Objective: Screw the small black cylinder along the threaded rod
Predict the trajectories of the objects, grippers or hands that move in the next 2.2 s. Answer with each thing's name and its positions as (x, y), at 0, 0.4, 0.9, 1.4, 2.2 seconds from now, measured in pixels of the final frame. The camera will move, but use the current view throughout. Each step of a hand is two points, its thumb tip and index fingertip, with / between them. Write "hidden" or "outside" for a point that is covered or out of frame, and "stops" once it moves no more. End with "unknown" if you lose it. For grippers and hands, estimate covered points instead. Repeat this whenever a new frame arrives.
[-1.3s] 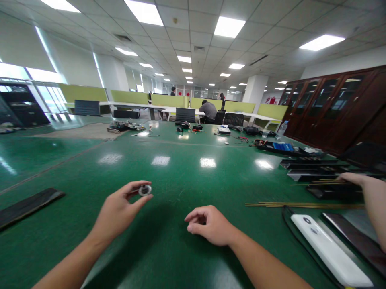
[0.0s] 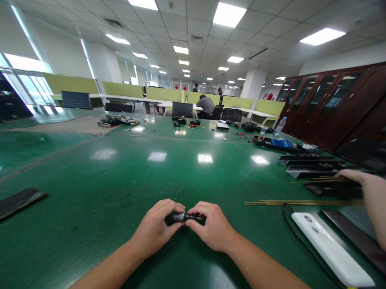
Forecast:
metal cylinder with threaded rod and black sleeve: (185, 217) (185, 217) (185, 217) (182, 215) (179, 211)
left hand: (182, 220)/(183, 213) (181, 220)/(182, 214) (181, 220)/(182, 215) (178, 218)/(179, 212) (174, 213)/(175, 209)
right hand: (188, 222)/(186, 218) (190, 221)/(188, 219) (191, 221)/(188, 219) (192, 219)/(190, 218) (194, 215)/(193, 213)

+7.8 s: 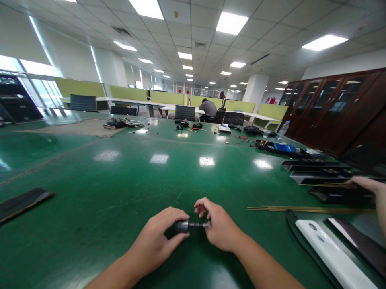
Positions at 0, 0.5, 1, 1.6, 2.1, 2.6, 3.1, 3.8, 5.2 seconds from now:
metal cylinder with threaded rod and black sleeve: (189, 226) (189, 226) (190, 228) (189, 226) (187, 225) (187, 223) (186, 222) stops
left hand: (184, 232)/(189, 221) (183, 232)/(190, 220) (183, 235)/(190, 222) (182, 233)/(189, 219) (182, 229)/(188, 216) (180, 228)/(186, 216) (180, 227)/(186, 214) (179, 227)/(185, 213) (179, 225)/(184, 212)
right hand: (210, 228)/(196, 209) (196, 236)/(193, 224) (193, 232)/(192, 232) (195, 231)/(194, 232) (198, 229)/(195, 230) (199, 227)/(196, 227) (199, 227)/(197, 227) (200, 226)/(198, 226) (202, 224)/(199, 224)

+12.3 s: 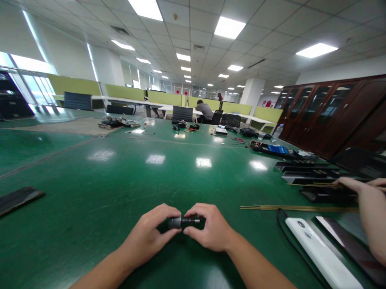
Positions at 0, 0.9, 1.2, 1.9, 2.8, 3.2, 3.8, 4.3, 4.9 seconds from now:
left hand: (176, 227)/(181, 217) (177, 228)/(181, 218) (176, 228)/(181, 218) (176, 227)/(181, 216) (176, 226)/(180, 216) (175, 226)/(179, 215) (175, 225)/(179, 215) (173, 225)/(177, 213) (173, 221)/(176, 209)
right hand: (187, 232)/(185, 220) (186, 227)/(184, 224) (186, 227)/(184, 224) (187, 227)/(184, 224) (187, 225)/(185, 224) (188, 225)/(186, 223) (189, 224)/(187, 223) (189, 223)/(187, 222) (190, 219)/(187, 218)

